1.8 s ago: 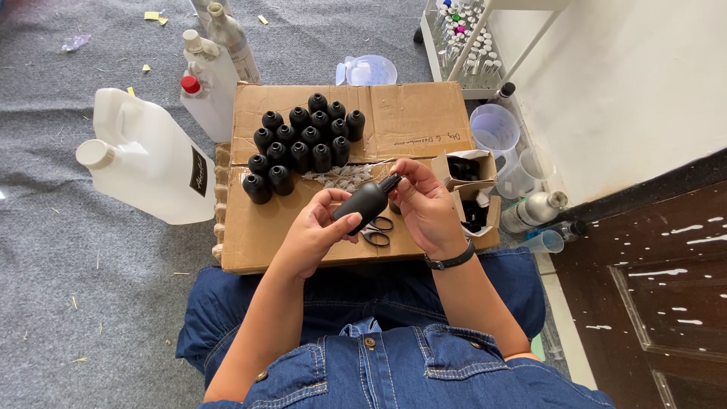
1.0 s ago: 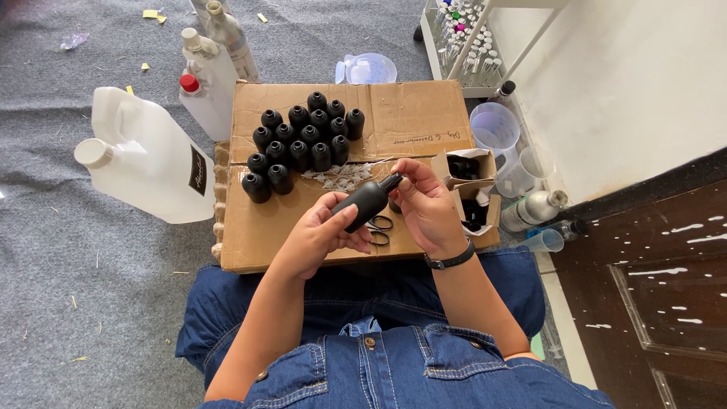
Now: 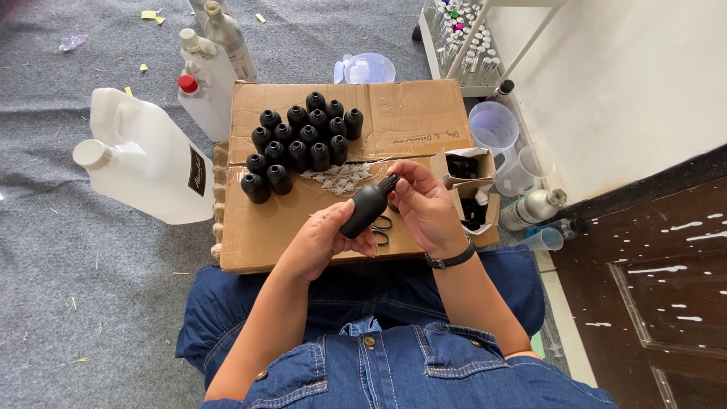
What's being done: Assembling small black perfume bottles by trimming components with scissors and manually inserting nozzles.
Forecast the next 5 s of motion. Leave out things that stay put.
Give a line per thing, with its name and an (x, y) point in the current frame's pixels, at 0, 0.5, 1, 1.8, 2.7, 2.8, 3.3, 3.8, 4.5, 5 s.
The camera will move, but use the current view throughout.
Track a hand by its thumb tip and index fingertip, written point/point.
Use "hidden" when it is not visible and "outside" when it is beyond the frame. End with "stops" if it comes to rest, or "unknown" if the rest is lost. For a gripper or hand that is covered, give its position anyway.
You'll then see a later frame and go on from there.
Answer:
black perfume bottle with spray nozzle: (365, 209) (315, 220) (312, 224) (313, 222) (338, 205) (341, 207) (349, 213) (349, 210) (350, 212) (330, 242)
small black bottle cap: hidden hidden hidden hidden (403, 156) (396, 160) (368, 176) (362, 175) (365, 176) (367, 227)
left hand: (347, 200)/(364, 214) (336, 230)/(319, 213) (336, 226)/(314, 215) (335, 224)/(317, 217) (334, 204)/(346, 205) (341, 203)/(351, 211) (349, 209)/(356, 220) (348, 208)/(359, 209) (357, 216)/(352, 172) (340, 234)/(358, 220)
right hand: (400, 180)/(394, 167) (463, 148)/(465, 145) (464, 171)/(455, 169) (458, 171)/(453, 161) (414, 159)/(414, 138) (403, 163)/(406, 141) (373, 188)/(374, 159) (337, 250)/(369, 155) (340, 244)/(370, 161) (423, 179)/(372, 161)

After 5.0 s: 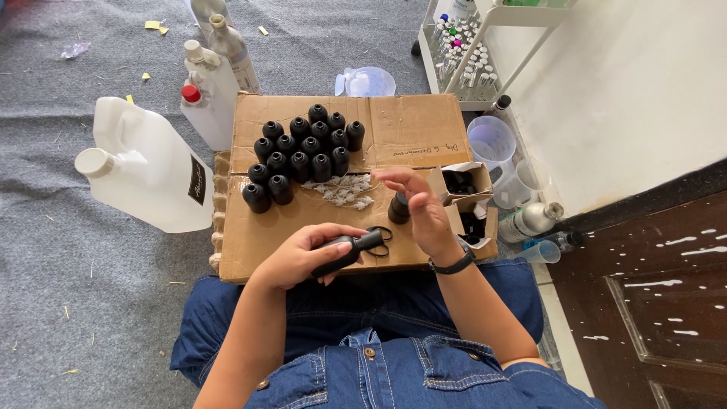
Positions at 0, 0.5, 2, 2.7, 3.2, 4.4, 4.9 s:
black perfume bottle with spray nozzle: (334, 254) (350, 260) (358, 217) (360, 219) (367, 224) (380, 205) (386, 194)
small black bottle cap: (370, 240) (380, 251) (359, 187) (341, 192) (350, 199) (355, 182) (369, 172)
left hand: (344, 247)/(361, 233) (355, 231)/(369, 243) (357, 214)/(353, 189) (346, 196)/(348, 188) (363, 209)/(361, 204) (355, 187)/(341, 167) (375, 175)/(361, 163)
right hand: (428, 194)/(376, 174) (429, 218)/(350, 165) (368, 220)/(352, 209) (355, 239)/(356, 207) (361, 234)/(359, 208) (364, 228)/(358, 165) (372, 212)/(373, 157)

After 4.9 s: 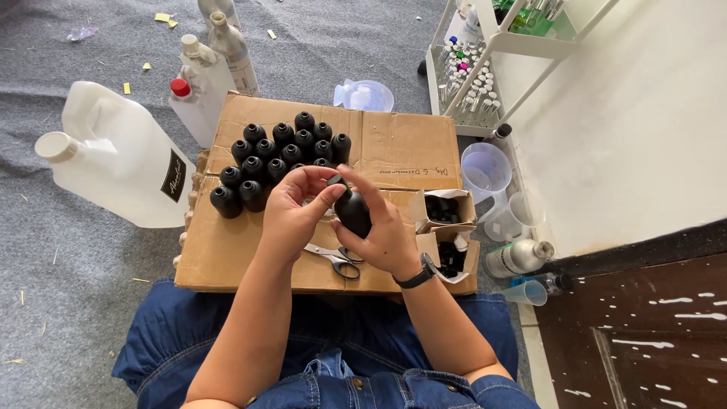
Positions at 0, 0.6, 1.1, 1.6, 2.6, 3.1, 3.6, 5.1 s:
black perfume bottle with spray nozzle: (352, 211) (375, 194) (370, 198) (364, 206) (361, 207) (358, 214) (351, 231) (373, 217)
small black bottle cap: (337, 185) (344, 177) (331, 194) (327, 197) (324, 201) (323, 202) (331, 201) (336, 210)
left hand: (344, 189)/(333, 175) (346, 181)/(339, 163) (338, 202)/(330, 175) (333, 208)/(319, 180) (327, 210)/(317, 186) (328, 212)/(315, 186) (330, 213)/(318, 190) (343, 222)/(327, 200)
right hand: (334, 228)/(340, 170) (370, 202)/(370, 171) (371, 206)/(373, 174) (381, 207)/(371, 186) (366, 224)/(373, 188) (380, 210)/(374, 198) (354, 252)/(351, 207) (372, 233)/(376, 198)

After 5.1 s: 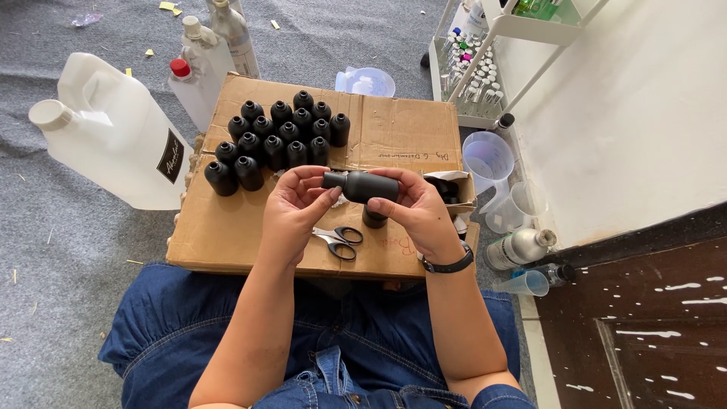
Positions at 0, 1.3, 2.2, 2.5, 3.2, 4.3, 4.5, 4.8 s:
black perfume bottle with spray nozzle: (371, 187) (369, 186) (367, 189) (365, 190) (354, 193) (345, 198) (348, 198) (352, 200)
small black bottle cap: (334, 181) (331, 178) (330, 180) (328, 179) (317, 175) (338, 160) (348, 161) (361, 166)
left hand: (340, 193)/(325, 171) (335, 189)/(322, 165) (333, 192)/(323, 167) (330, 188)/(320, 164) (314, 178)/(303, 165) (335, 187)/(327, 169) (341, 190)/(336, 171) (356, 208)/(347, 172)
right hand: (370, 203)/(374, 169) (380, 195)/(380, 166) (372, 208)/(376, 172) (372, 204)/(373, 172) (380, 196)/(365, 176) (341, 233)/(355, 169) (338, 232)/(358, 163) (339, 234)/(372, 153)

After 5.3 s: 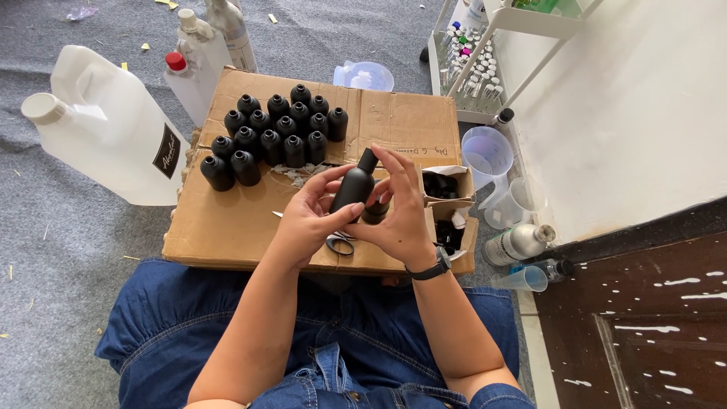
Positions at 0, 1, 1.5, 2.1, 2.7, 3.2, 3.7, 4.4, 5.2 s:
black perfume bottle with spray nozzle: (352, 194) (346, 203) (351, 204) (352, 209) (353, 208) (355, 206) (351, 207) (353, 208) (357, 217)
small black bottle cap: (368, 161) (376, 180) (376, 178) (376, 179) (378, 180) (378, 178) (376, 179) (377, 181) (379, 185)
left hand: (361, 209)/(349, 167) (351, 203)/(347, 187) (341, 191)/(352, 194) (347, 195)/(359, 201) (358, 212)/(353, 200) (345, 194)/(356, 203) (357, 213)/(356, 200) (361, 219)/(353, 198) (363, 226)/(358, 204)
right hand: (343, 219)/(375, 146) (378, 181)/(378, 165) (375, 186)/(375, 162) (375, 184)/(374, 164) (375, 181)/(371, 164) (379, 181)/(373, 160) (379, 182)/(373, 164) (377, 182)/(374, 163) (375, 185)/(381, 177)

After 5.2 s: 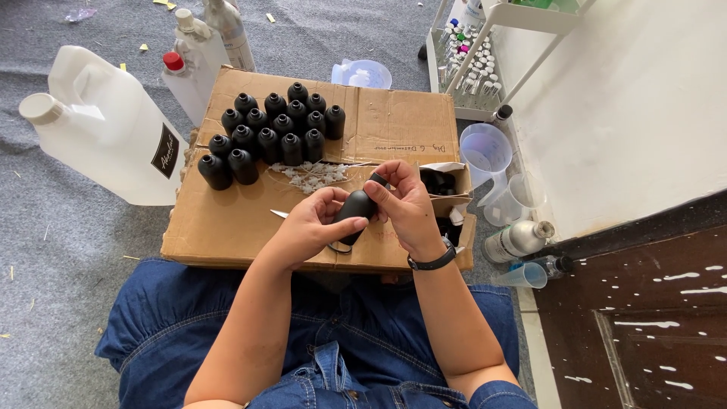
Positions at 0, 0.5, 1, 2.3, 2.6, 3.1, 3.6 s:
black perfume bottle with spray nozzle: (354, 215) (343, 213) (348, 211) (366, 197) stops
small black bottle cap: (376, 183) (368, 180) (372, 178) (332, 179) (333, 181) (329, 180) (337, 179)
left hand: (361, 224)/(356, 202) (330, 187)/(362, 195) (335, 184)/(358, 215) (338, 189)/(329, 173) (337, 189)/(333, 172) (333, 188)/(330, 168) (313, 188)/(316, 153)
right hand: (372, 183)/(379, 175) (358, 219)/(356, 163) (355, 214)/(353, 169) (358, 206)/(356, 174) (349, 217)/(358, 170) (369, 191)/(357, 168) (360, 215)/(363, 175)

